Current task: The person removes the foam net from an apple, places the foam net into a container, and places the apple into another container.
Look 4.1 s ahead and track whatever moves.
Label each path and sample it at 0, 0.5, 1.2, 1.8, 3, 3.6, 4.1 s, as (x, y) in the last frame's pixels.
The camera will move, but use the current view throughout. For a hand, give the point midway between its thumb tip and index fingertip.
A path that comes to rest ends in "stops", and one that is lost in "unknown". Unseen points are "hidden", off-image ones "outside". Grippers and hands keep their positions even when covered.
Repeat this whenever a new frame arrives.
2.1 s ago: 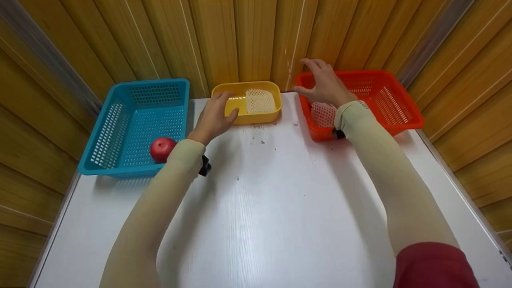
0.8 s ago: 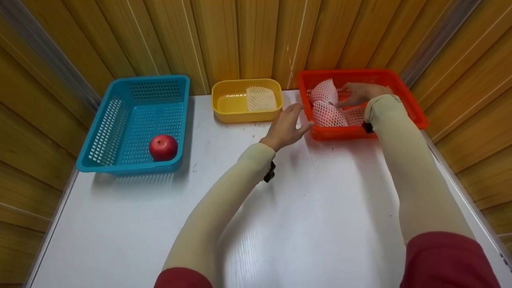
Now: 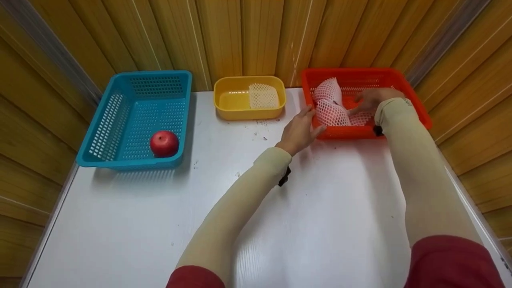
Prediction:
light red apple: (362, 118) (362, 118) (362, 115) (365, 109) (365, 90) (363, 87) (355, 87)
white foam net: (361, 118) (361, 118) (361, 115) (363, 109) (363, 90) (361, 87) (354, 87)
right hand: (356, 109) (358, 113) (360, 114) (366, 102) (369, 91) (365, 89) (358, 90)

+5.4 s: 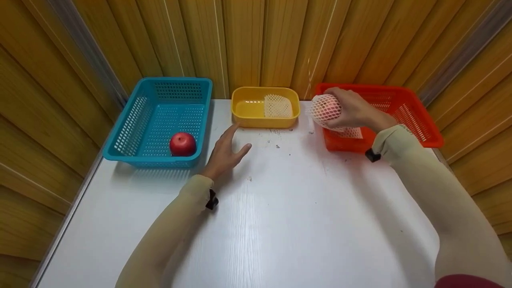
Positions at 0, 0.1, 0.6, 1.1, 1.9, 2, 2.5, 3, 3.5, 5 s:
light red apple: (327, 108) (323, 109) (302, 115) (283, 123) (267, 133) (266, 134) (261, 139) (258, 143) (259, 143) (263, 142)
white foam net: (325, 109) (320, 109) (298, 115) (281, 123) (265, 133) (263, 134) (260, 140) (257, 143) (257, 143) (262, 143)
right hand: (329, 112) (324, 113) (303, 120) (286, 126) (270, 135) (269, 136) (264, 141) (261, 144) (261, 145) (265, 140)

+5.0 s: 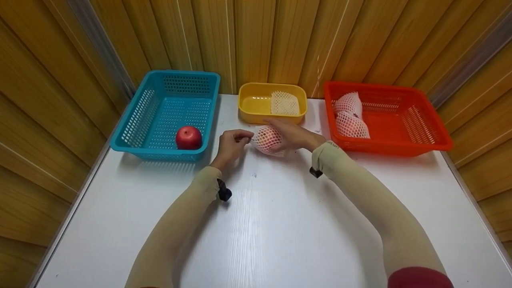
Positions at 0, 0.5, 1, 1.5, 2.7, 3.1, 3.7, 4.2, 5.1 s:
light red apple: (269, 139) (265, 139) (265, 138) (264, 139) (262, 140) (261, 139) (255, 141) (246, 144) (243, 147)
white foam net: (268, 140) (265, 139) (266, 138) (267, 139) (273, 142) (274, 142) (271, 143) (272, 139) (276, 126)
left hand: (255, 139) (261, 137) (263, 135) (268, 138) (268, 140) (268, 142) (263, 142) (255, 145) (249, 151)
right hand: (270, 137) (268, 136) (268, 136) (269, 136) (278, 140) (280, 143) (281, 141) (285, 133) (288, 121)

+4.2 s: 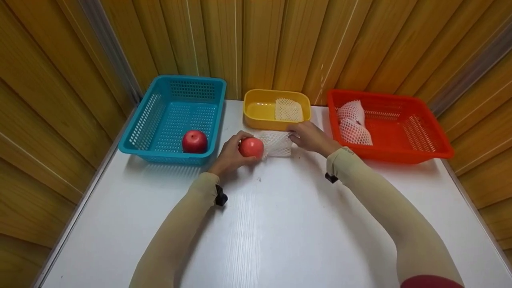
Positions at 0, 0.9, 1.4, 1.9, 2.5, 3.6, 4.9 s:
white foam net: (276, 145) (280, 132) (275, 116) (271, 101) (267, 97) (261, 105) (261, 107)
right hand: (289, 139) (292, 127) (287, 118) (283, 105) (277, 104) (270, 114) (267, 116)

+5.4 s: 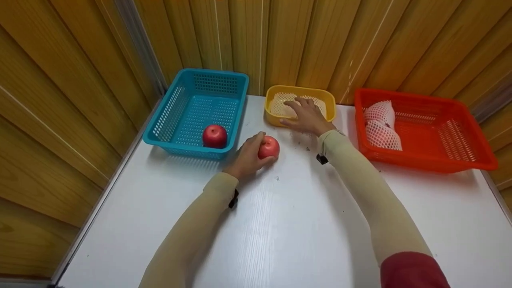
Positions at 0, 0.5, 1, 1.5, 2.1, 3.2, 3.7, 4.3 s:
light red apple: (268, 149) (268, 149) (273, 146) (268, 136) (244, 117) (202, 106) (195, 110) (195, 112)
left hand: (276, 150) (277, 151) (282, 149) (277, 139) (255, 120) (211, 107) (205, 109) (204, 112)
right hand: (286, 116) (285, 118) (282, 121) (281, 125) (272, 129) (253, 127) (243, 130) (231, 135)

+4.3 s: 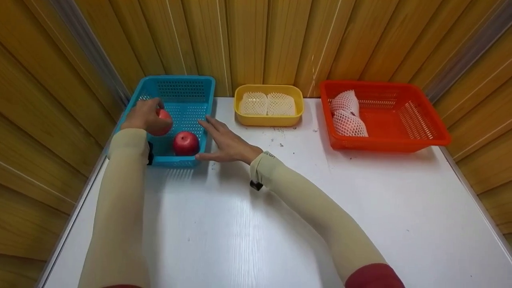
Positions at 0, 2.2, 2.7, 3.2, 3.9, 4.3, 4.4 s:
light red apple: (162, 121) hidden hidden (166, 144) (166, 144) (166, 144) hidden

